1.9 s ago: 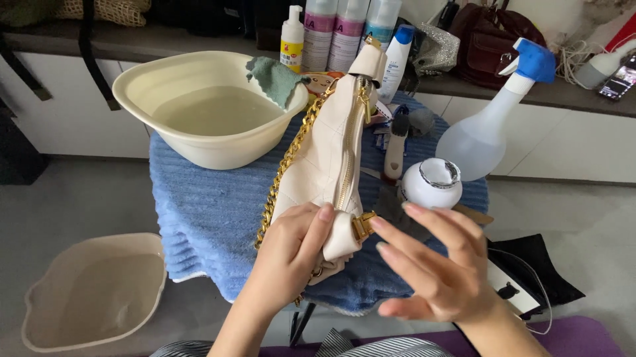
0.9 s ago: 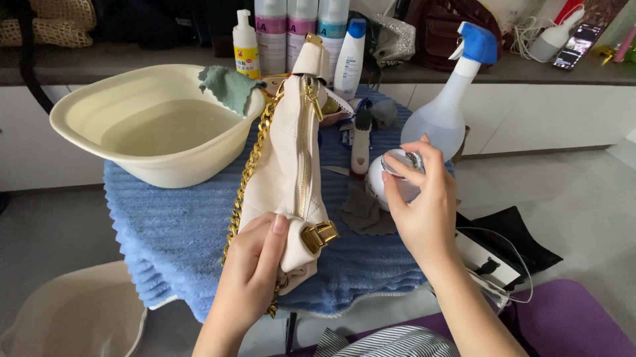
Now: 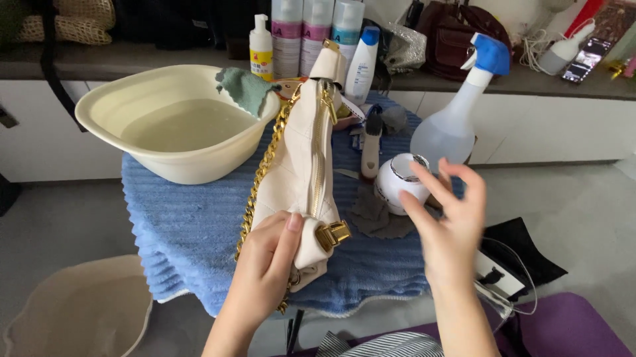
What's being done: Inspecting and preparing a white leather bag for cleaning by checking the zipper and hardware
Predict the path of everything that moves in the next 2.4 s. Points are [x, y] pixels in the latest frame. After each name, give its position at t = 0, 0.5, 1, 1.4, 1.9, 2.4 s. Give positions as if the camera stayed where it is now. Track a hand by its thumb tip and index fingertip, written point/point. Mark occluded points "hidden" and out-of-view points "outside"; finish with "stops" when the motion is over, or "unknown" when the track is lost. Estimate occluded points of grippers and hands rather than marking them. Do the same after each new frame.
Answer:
right hand: [404, 201]/[431, 177] [360, 296]/[369, 285] [338, 297]/[337, 271] [330, 302]/[329, 267] [335, 315]/[335, 284] [342, 336]/[339, 284]

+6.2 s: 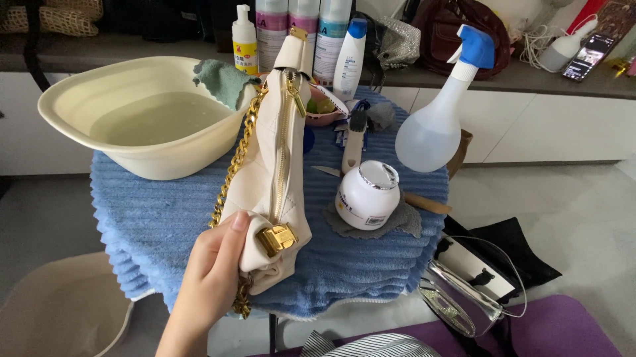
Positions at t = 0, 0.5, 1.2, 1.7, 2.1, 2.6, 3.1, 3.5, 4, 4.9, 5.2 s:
white round cream jar: [369, 196] [369, 196] [366, 194] [408, 144] [385, 152] [378, 152] stops
wooden-handled knife: [409, 199] [409, 199] [409, 199] [409, 199] [409, 199] [406, 198] [403, 197] [395, 191] [392, 176] [415, 172] [415, 179]

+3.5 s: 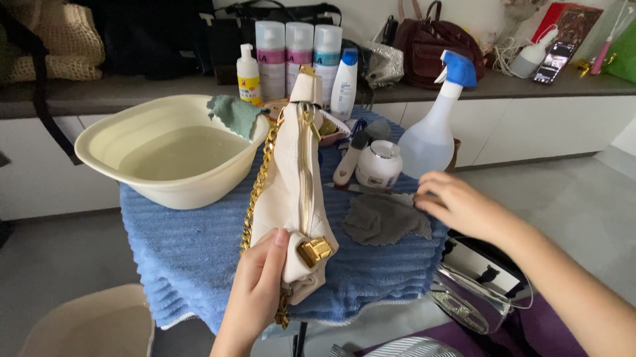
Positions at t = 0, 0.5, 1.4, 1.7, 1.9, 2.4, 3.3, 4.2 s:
white leather bag with gold chain: [292, 192] [293, 192] [299, 188] [297, 189] [293, 187] [292, 192] [291, 193] [311, 187]
wooden-handled knife: [399, 196] [396, 184] [414, 179] [422, 187] stops
left hand: [284, 234]/[300, 267] [282, 234]/[300, 265] [283, 232]/[305, 259] [285, 230]/[300, 256] [285, 228]/[301, 252] [288, 232]/[302, 256] [287, 231]/[300, 257] [289, 237]/[308, 250]
right hand: [423, 204]/[423, 200] [434, 194]/[433, 179] [429, 196]/[431, 184] [378, 278]/[387, 254] [346, 288]/[349, 272] [335, 265]/[333, 230] [332, 267]/[325, 242] [444, 249]/[472, 251]

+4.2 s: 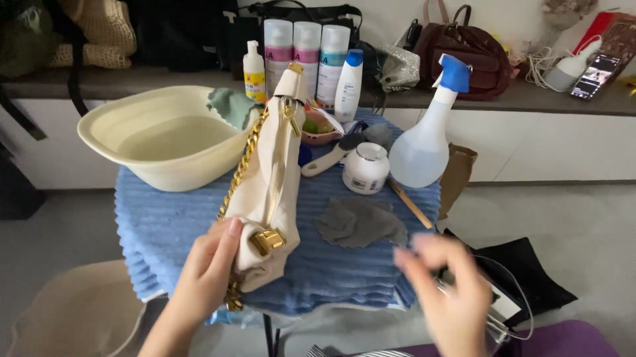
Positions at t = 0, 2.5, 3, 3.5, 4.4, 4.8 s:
white leather bag with gold chain: [268, 182] [258, 201] [265, 179] [260, 182] [263, 182] [257, 180]
blue jar lid: [304, 155] [305, 154] [344, 154] [342, 159] [342, 175] [339, 181]
left hand: [237, 228]/[260, 244] [245, 270]/[247, 266] [230, 250]/[263, 256] stops
right hand: [395, 259]/[421, 264] [301, 146]/[301, 141] [355, 159]/[347, 151] [358, 176]/[350, 160] [330, 189]/[342, 162] [332, 199]/[337, 173]

